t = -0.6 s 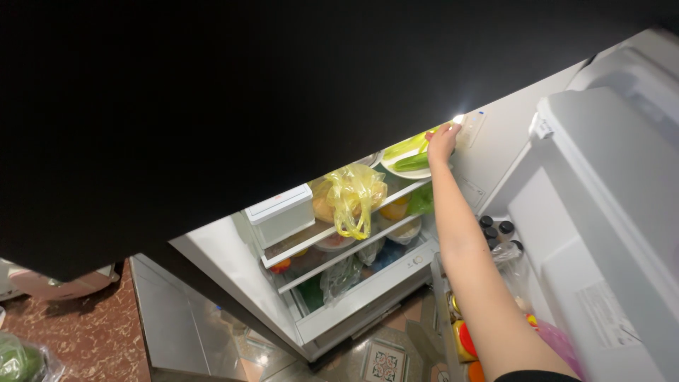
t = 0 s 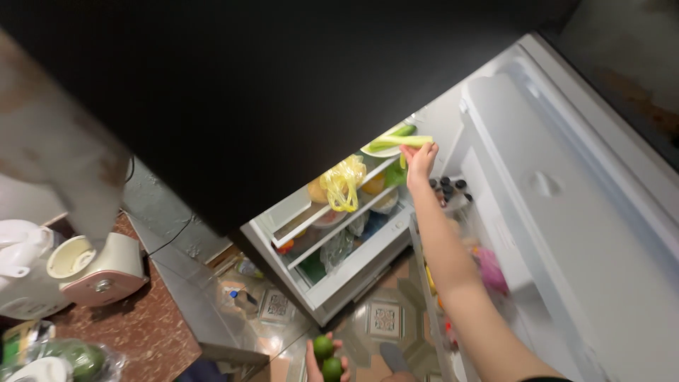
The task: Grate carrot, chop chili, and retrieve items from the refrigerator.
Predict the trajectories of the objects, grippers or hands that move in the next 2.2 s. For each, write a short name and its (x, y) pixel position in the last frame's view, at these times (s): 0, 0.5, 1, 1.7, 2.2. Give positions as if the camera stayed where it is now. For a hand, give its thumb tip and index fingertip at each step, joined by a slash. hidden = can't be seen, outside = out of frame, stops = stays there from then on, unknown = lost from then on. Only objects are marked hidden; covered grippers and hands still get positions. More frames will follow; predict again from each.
pale green vegetable stalk: (404, 140) (324, 338) outside outside outside
pair of green limes: (327, 358) outside outside hidden hidden
left hand: (306, 340)/(329, 334) outside outside unknown
right hand: (430, 141)/(427, 137) (365, 317)/(350, 319) outside outside outside

